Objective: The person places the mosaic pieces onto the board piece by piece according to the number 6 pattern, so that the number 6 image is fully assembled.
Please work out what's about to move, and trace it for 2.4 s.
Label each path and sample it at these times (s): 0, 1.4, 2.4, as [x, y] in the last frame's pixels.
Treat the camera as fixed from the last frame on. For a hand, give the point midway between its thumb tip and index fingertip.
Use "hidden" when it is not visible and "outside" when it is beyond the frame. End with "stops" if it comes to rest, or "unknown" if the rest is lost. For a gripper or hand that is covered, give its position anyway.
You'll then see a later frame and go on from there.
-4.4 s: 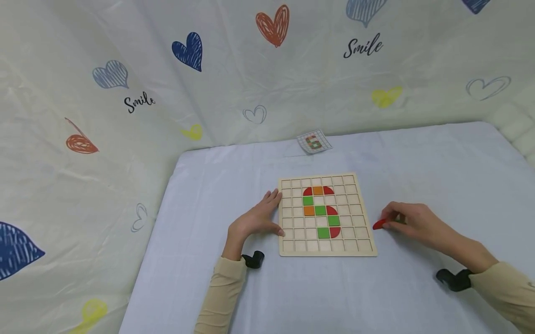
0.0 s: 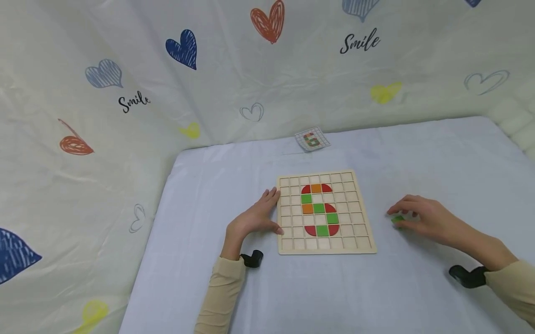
green square mosaic piece: [398, 219] [362, 214] hidden
right hand: [401, 222] [372, 216] unknown

